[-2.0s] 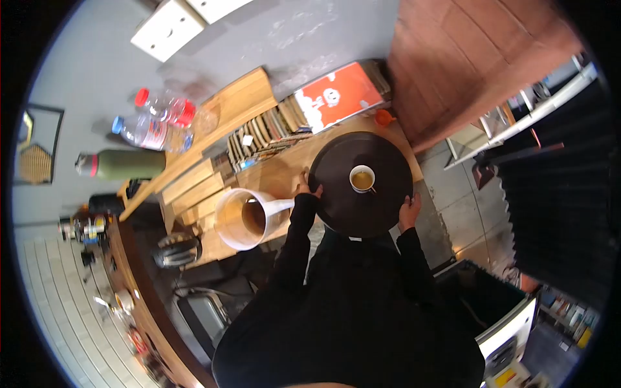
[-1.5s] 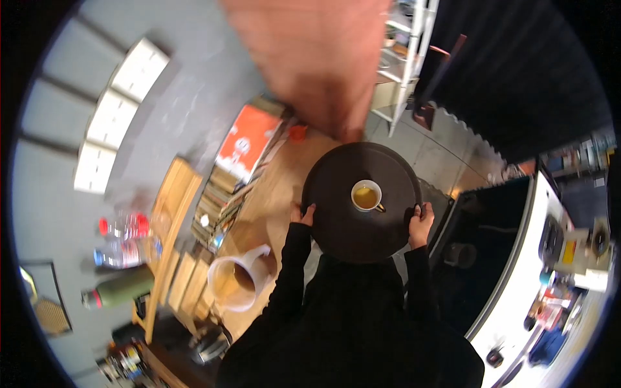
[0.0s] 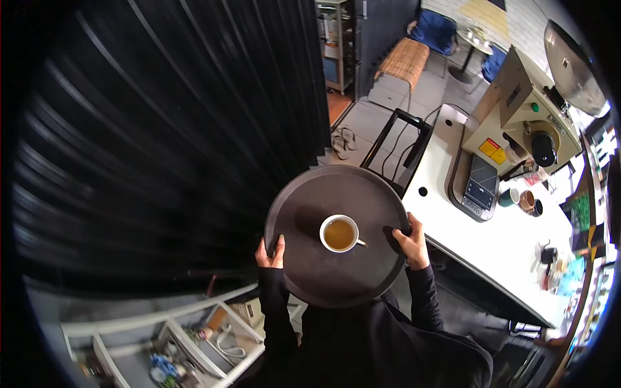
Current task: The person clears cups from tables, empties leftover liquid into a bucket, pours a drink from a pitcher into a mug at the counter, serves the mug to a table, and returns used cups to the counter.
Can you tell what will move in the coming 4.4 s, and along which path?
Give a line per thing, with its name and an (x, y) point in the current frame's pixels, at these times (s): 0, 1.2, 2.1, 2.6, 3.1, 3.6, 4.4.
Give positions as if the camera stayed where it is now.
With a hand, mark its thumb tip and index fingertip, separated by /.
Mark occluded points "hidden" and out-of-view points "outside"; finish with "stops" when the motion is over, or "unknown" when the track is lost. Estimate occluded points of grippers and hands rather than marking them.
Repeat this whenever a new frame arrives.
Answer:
round dark brown tray: (337, 236) (356, 85) (424, 62) (464, 58) (495, 67) (517, 81) (561, 120)
white mug with gold handle: (339, 234) (359, 85) (425, 63) (464, 58) (495, 68) (518, 82) (562, 120)
left hand: (283, 237)/(277, 235) (330, 70)/(327, 71) (409, 45)/(409, 45) (451, 46)/(451, 47) (488, 57)/(489, 59) (512, 72)/(513, 73) (558, 111)/(557, 112)
right hand: (394, 232)/(405, 216) (392, 101)/(394, 100) (444, 84)/(449, 88) (479, 72)/(481, 72) (504, 79)/(506, 80) (523, 91)/(525, 92) (566, 131)/(567, 131)

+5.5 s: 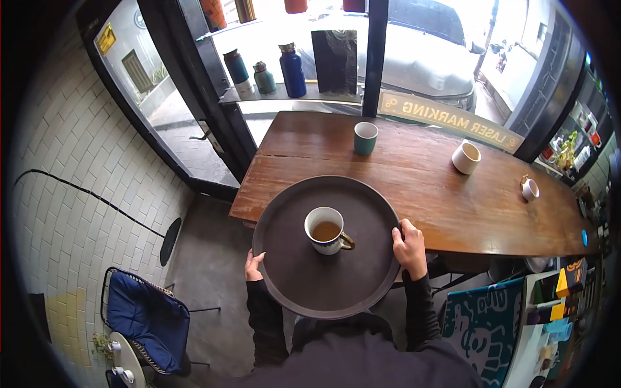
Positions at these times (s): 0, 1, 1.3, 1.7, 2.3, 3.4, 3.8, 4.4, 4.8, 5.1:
round dark brown tray: (327, 246) (311, 223) (311, 223) (311, 223) (311, 220) (311, 220) (311, 221) (321, 221) (323, 233) (322, 244)
white mug with gold handle: (325, 231) (316, 209) (316, 207) (315, 208) (305, 196) (369, 143) stops
teal cup with white inside: (365, 139) (363, 136) (377, 143) (421, 176) (406, 165) (406, 165) (406, 165) (422, 174) (423, 182) (381, 217)
left hand: (260, 253)/(257, 244) (249, 233)/(249, 228) (251, 232)/(250, 227) (249, 233)/(250, 228) (250, 232)/(251, 228) (252, 232)/(255, 228) (253, 231)/(260, 226) (272, 230)/(270, 230) (279, 250)/(272, 255) (281, 272)/(278, 276)
right hand: (396, 228)/(399, 229) (355, 146)/(365, 128) (373, 151)/(384, 138) (415, 185)/(427, 165) (303, 217)/(303, 163) (358, 142)/(374, 123) (376, 133)/(392, 111) (412, 183)/(426, 164) (408, 192)/(418, 176) (370, 235)/(376, 203)

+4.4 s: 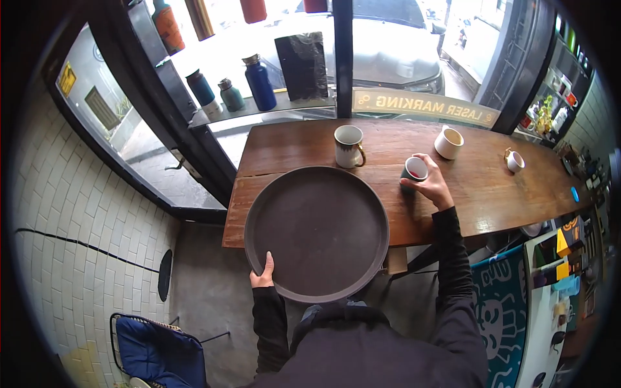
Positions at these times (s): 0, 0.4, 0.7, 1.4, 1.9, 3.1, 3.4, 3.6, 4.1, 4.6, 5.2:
round dark brown tray: (316, 234) (321, 247) (322, 258) (274, 318) (271, 345) (316, 326) (322, 324) (318, 324) (316, 353) outside outside
teal cup with white inside: (414, 174) (420, 186) (387, 231) (241, 345) (236, 327) (276, 253) (277, 257) (263, 282) outside outside outside
left hand: (269, 253)/(266, 252) (281, 273)/(274, 277) (288, 294)/(285, 298) (248, 351)/(255, 356) (260, 373)/(263, 375) (305, 357)/(316, 358) (314, 354)/(329, 358) (314, 353)/(327, 354) (336, 384)/(346, 376) outside outside
right hand: (402, 180)/(412, 159) (401, 192)/(408, 174) (373, 244)/(373, 211) (263, 344)/(251, 319) (255, 330)/(247, 315) (292, 250)/(289, 240) (286, 252)/(290, 244) (277, 277)/(278, 268) (300, 383)/(284, 380) outside unknown

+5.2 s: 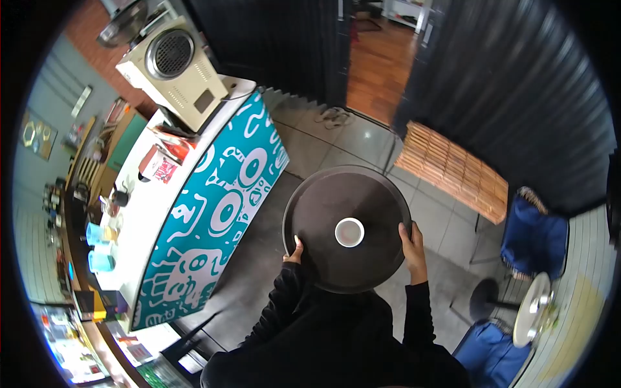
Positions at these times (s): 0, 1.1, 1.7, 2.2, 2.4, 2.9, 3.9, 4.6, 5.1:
round dark brown tray: (347, 229) (312, 70) (269, 43) (235, 38) (221, 44) (183, 60) (136, 119) (128, 136) (126, 135)
teal cup with white inside: (349, 233) (316, 66) (272, 37) (235, 32) (221, 38) (181, 53) (132, 114) (125, 133) (120, 128)
left hand: (297, 237)/(302, 244) (268, 93)/(271, 89) (250, 62)/(248, 64) (220, 47)/(224, 49) (210, 50)/(214, 52) (179, 60)/(182, 63) (129, 122)/(135, 122) (121, 145)/(127, 144) (121, 146)/(128, 150)
right hand: (403, 225)/(407, 222) (345, 49)/(345, 53) (286, 19)/(288, 23) (248, 17)/(250, 21) (231, 25)/(232, 29) (183, 42)/(186, 46) (134, 104)/(137, 105) (128, 121)/(130, 121) (121, 127)/(120, 127)

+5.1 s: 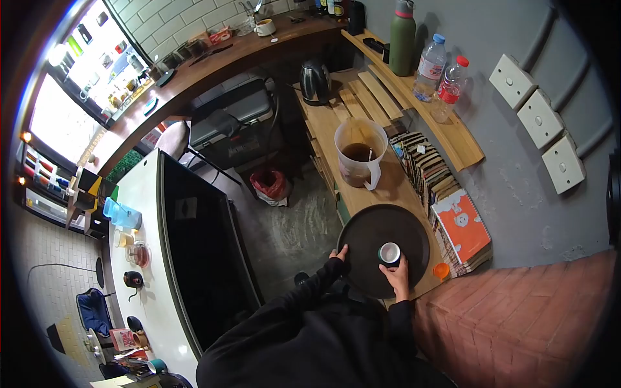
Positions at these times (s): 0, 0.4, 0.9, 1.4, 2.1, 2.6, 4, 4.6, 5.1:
teal cup with white inside: (389, 255) (400, 246) (351, 233) (228, 289) (190, 343) (180, 351) (166, 369) stops
left hand: (345, 242)/(339, 248) (363, 243)/(347, 238) (305, 261)/(305, 255) (212, 313)/(203, 303) (181, 359)/(174, 360) (168, 357)/(165, 365) (148, 364)/(146, 374) (137, 330)/(126, 339) (145, 333)/(133, 336)
right hand: (381, 266)/(398, 253) (386, 248)/(400, 241) (334, 245)/(344, 234) (213, 313)/(210, 298) (184, 360)/(175, 352) (173, 361)/(164, 356) (144, 320)/(143, 318) (140, 325)/(124, 319) (138, 321)/(127, 322)

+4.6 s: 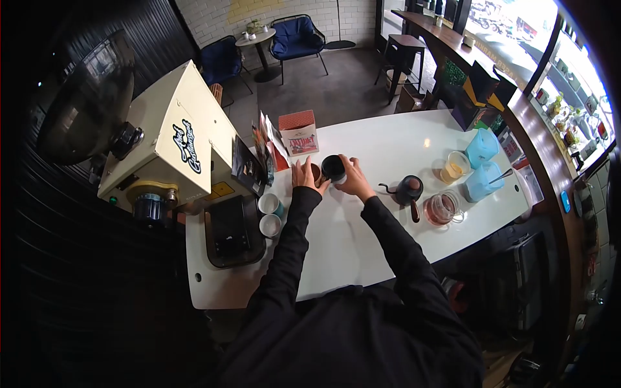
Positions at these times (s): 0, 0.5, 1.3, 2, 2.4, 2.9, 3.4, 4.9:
brown ceramic mug: (312, 175) (315, 180) (345, 241) (350, 237) hidden hidden hidden hidden
black ceramic mug: (334, 169) (332, 172) (370, 232) (382, 236) (382, 236) (384, 233) (381, 231) (379, 228)
black gooseneck kettle: (408, 190) (408, 190) (408, 190) (408, 190) (408, 190) (409, 190) (412, 199) (413, 205)
left hand: (328, 182)/(308, 155) (323, 191)/(313, 164) (357, 254)/(351, 223) (366, 248)/(358, 219) (383, 256)/(380, 225) (389, 247)/(379, 218) (387, 245)/(374, 219) (388, 241)/(371, 218)
right hand: (337, 185)/(341, 153) (341, 181)/(335, 157) (382, 241)/(374, 215) (398, 250)/(404, 222) (423, 218)/(442, 198) (408, 208)/(423, 180) (419, 217)/(427, 188) (420, 223)/(428, 194)

